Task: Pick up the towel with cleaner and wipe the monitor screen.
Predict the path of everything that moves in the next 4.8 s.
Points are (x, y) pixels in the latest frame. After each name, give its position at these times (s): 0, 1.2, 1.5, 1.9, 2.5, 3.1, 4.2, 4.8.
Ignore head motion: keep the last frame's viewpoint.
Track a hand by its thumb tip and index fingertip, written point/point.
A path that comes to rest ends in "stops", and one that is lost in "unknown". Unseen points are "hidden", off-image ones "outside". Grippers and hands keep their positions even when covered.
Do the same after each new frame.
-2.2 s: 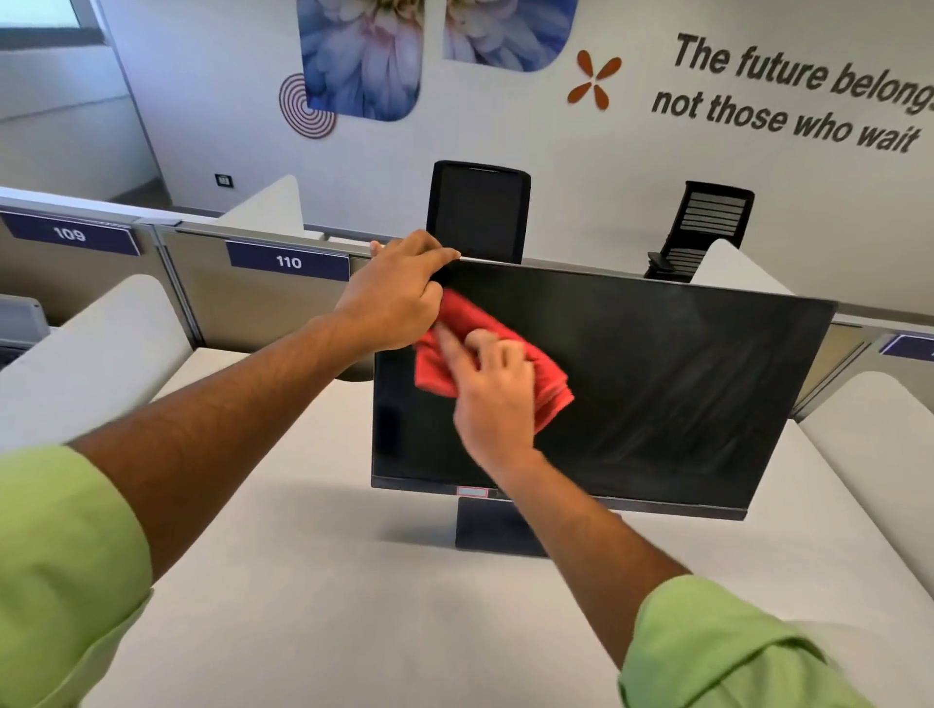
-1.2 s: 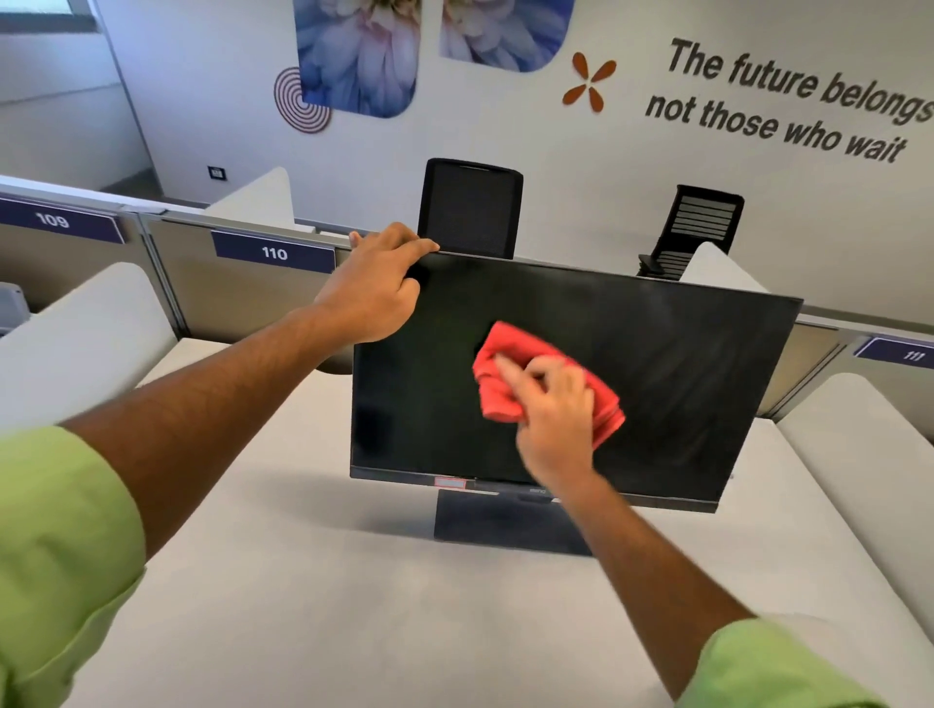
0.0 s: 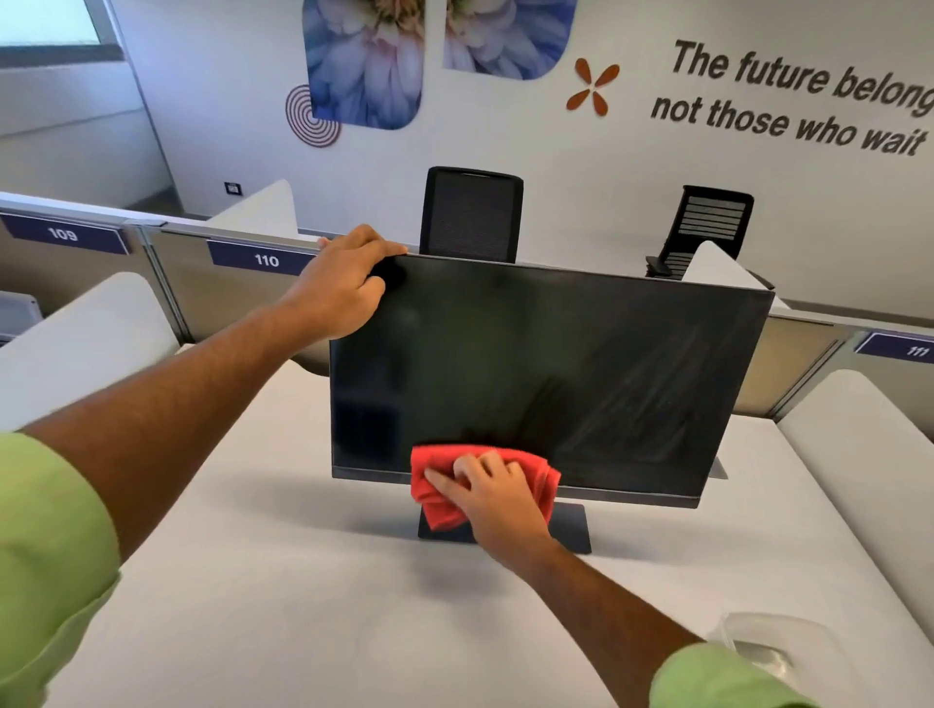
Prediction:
red microfiber towel: (483, 482) (555, 438) (666, 310) (566, 493) (718, 308) (651, 456) (463, 495) (523, 476)
left hand: (372, 278)/(400, 251) (379, 280)/(402, 252) (381, 283)/(403, 252) (381, 283)/(405, 253) (376, 284)/(401, 252) (377, 285)/(403, 253) (382, 311)/(402, 253) (503, 420)/(513, 419)
right hand: (469, 506)/(431, 463) (549, 454)/(506, 429) (661, 334)/(628, 284) (546, 523)/(521, 487) (714, 332)/(681, 289) (634, 458)/(653, 433) (470, 474)/(465, 442) (556, 438)/(595, 397)

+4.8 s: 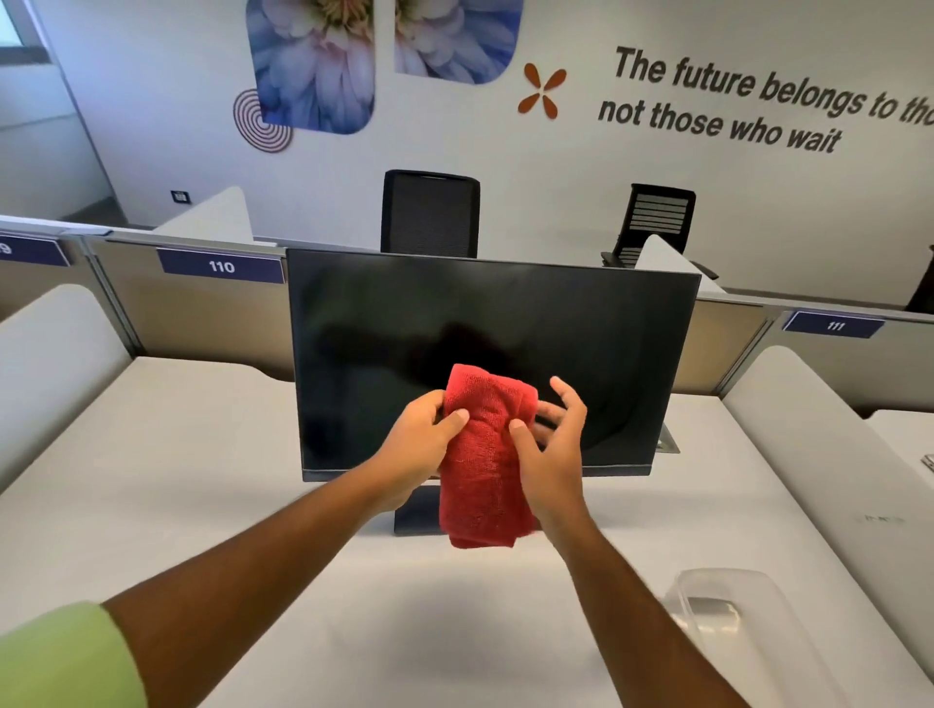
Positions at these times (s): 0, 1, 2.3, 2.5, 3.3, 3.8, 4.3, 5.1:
red microfiber towel: (486, 457) (643, 334) (523, 326) (547, 325) (492, 369) (657, 308) (630, 435) (603, 482)
left hand: (464, 405)/(474, 405) (472, 282)/(473, 247) (481, 279)/(475, 247) (479, 275)/(474, 248) (477, 270)/(473, 251) stops
right hand: (515, 419)/(548, 379) (620, 316)/(659, 290) (477, 327)/(510, 282) (512, 326)/(537, 279) (467, 379)/(474, 335) (652, 292)/(696, 274) (643, 424)/(677, 429) (620, 462)/(643, 468)

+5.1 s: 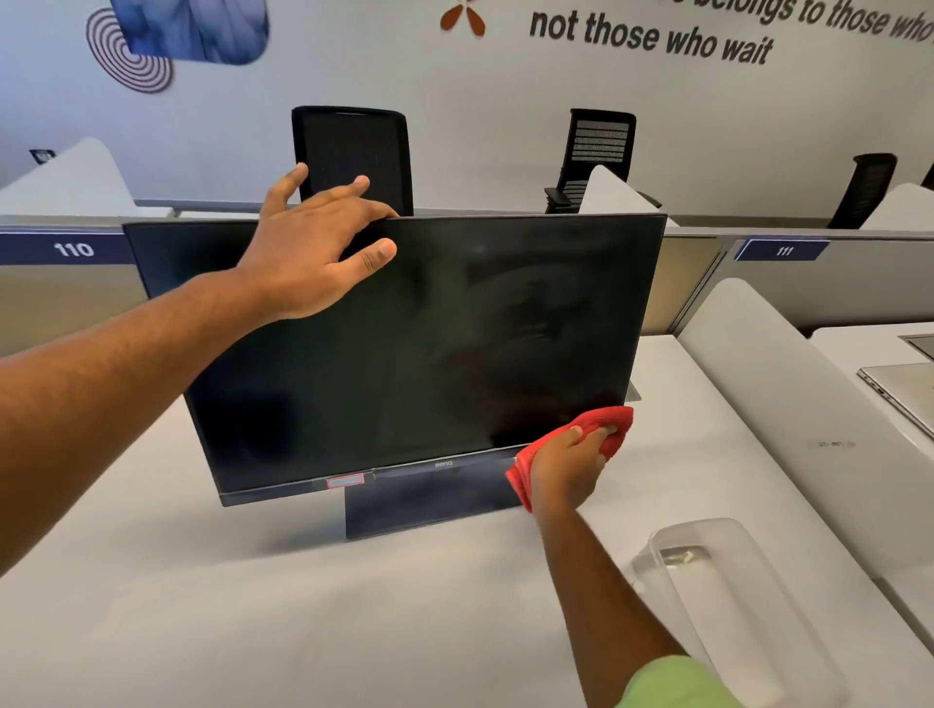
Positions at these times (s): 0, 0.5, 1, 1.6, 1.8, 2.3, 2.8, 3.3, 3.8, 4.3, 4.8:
red microfiber towel: (569, 451) (439, 491) (330, 544) (598, 280) (543, 292) (454, 422) (512, 265) (467, 386) (614, 265) (532, 402) (395, 417)
right hand: (586, 428)/(610, 429) (451, 461)/(474, 447) (336, 485)/(321, 481) (566, 284)/(600, 240) (498, 282)/(530, 230) (423, 453)/(407, 414) (473, 244)/(508, 197) (451, 418)/(419, 386) (602, 258)/(639, 217) (528, 393)/(566, 378) (374, 442)/(367, 393)

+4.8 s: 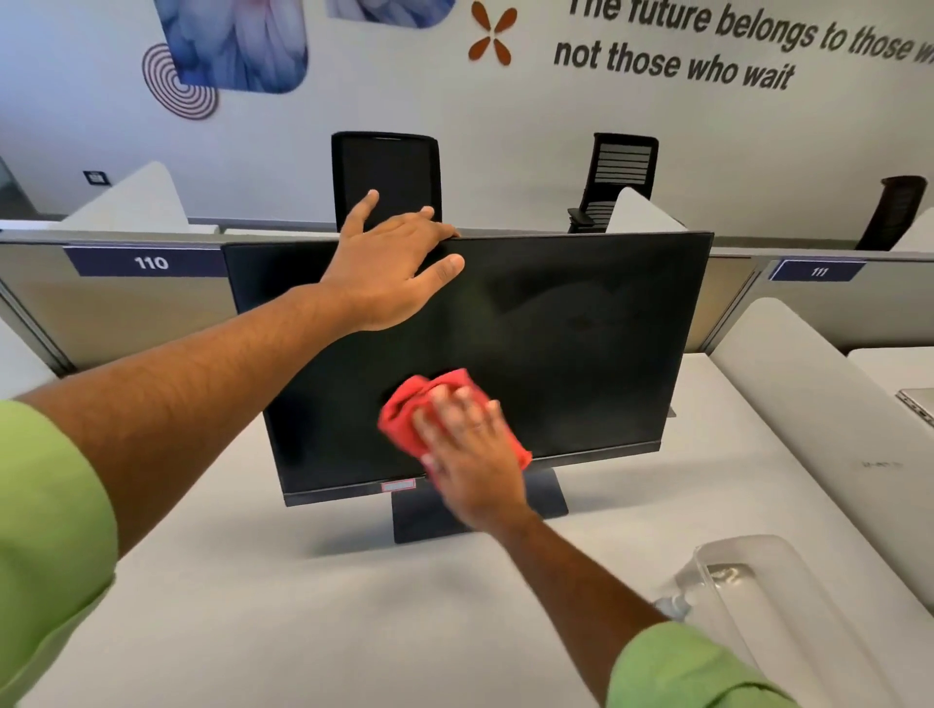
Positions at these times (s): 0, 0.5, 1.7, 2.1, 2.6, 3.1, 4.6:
red microfiber towel: (450, 423) (483, 343) (412, 286) (305, 415) (357, 396) (303, 387) (425, 489)
left hand: (455, 252)/(450, 229) (451, 253)/(447, 232) (234, 212)/(267, 212) (205, 206)/(272, 223) (236, 225)/(277, 226) (214, 220)/(265, 229) (253, 235)/(266, 221)
right hand: (428, 448)/(425, 399) (447, 345)/(473, 297) (371, 293)/(395, 234) (278, 449)/(245, 405) (343, 423)/(303, 382) (275, 421)/(249, 368) (414, 527)/(369, 487)

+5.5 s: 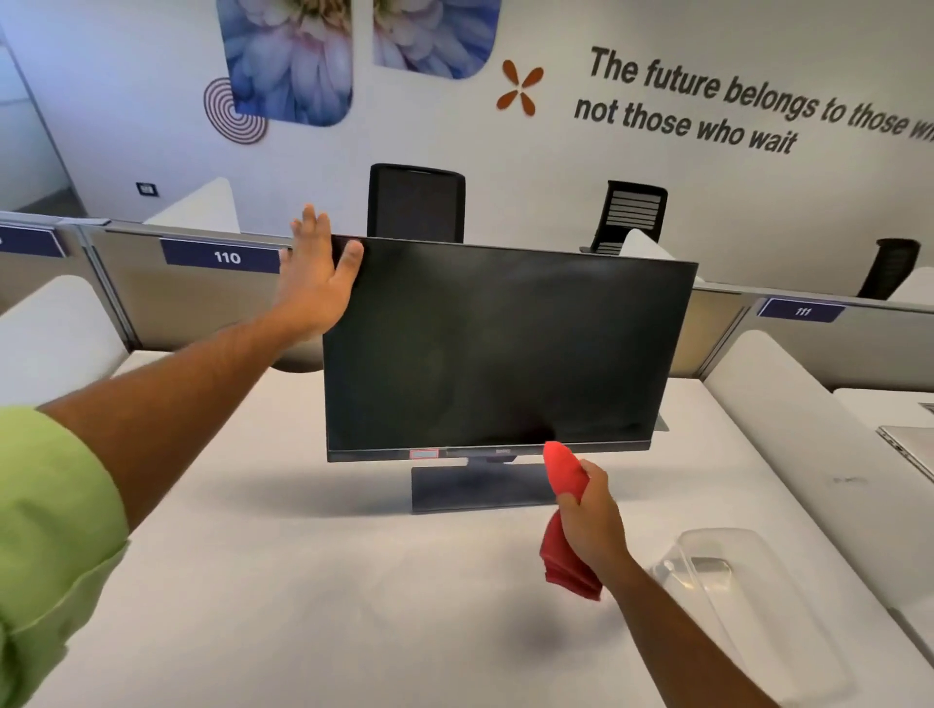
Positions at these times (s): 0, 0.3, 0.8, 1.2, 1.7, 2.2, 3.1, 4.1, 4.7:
red microfiber towel: (569, 523) (572, 527) (561, 624) (573, 642) (589, 630) (562, 622) (541, 574) (538, 510) (534, 398)
left hand: (359, 247)/(323, 214) (462, 440)/(445, 379) (544, 580)/(545, 579) (561, 586)/(558, 570) (594, 594)/(568, 569) (516, 570)/(528, 569) (512, 478)/(525, 485) (522, 455)/(521, 455) (487, 380)/(475, 358)
right hand: (563, 485)/(582, 478) (589, 507)/(560, 505) (581, 589)/(545, 585) (600, 581)/(599, 563) (582, 587)/(575, 562) (608, 564)/(589, 543) (558, 539)/(518, 555) (553, 474)/(531, 464) (531, 405)/(567, 351)

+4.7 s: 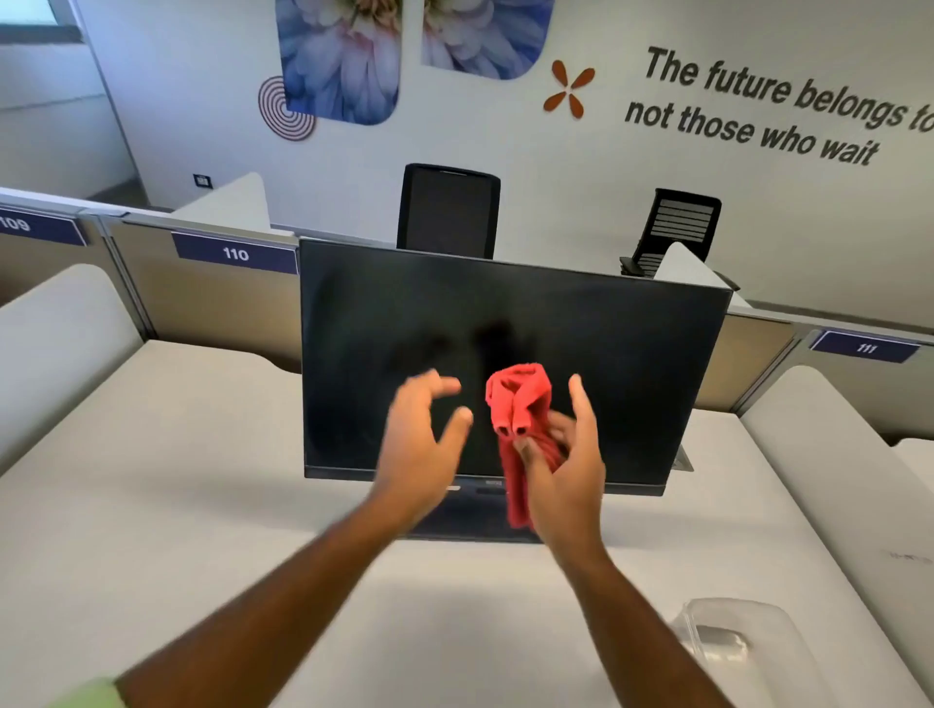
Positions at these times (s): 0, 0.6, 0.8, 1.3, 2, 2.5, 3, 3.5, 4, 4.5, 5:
red microfiber towel: (522, 435) (674, 341) (660, 327) (463, 293) (377, 431) (422, 288) (334, 357) (328, 392) (350, 409) (400, 315) (430, 471)
left hand: (466, 412)/(457, 386) (382, 273)/(369, 241) (387, 266)/(373, 241) (362, 257)/(359, 248) (353, 248)/(360, 248) (350, 217)/(358, 246) (334, 192)/(355, 234) (331, 188)/(354, 221) (332, 203)/(354, 239) (347, 227)/(358, 247) (345, 237)/(353, 247)
right hand: (518, 442)/(564, 384) (697, 350)/(732, 307) (665, 338)/(696, 297) (470, 325)/(461, 277) (356, 447)/(328, 426) (441, 311)/(427, 264) (322, 360)/(294, 332) (338, 389)/(309, 372) (332, 414)/(298, 398) (400, 298)/(390, 299) (414, 487)/(384, 465)

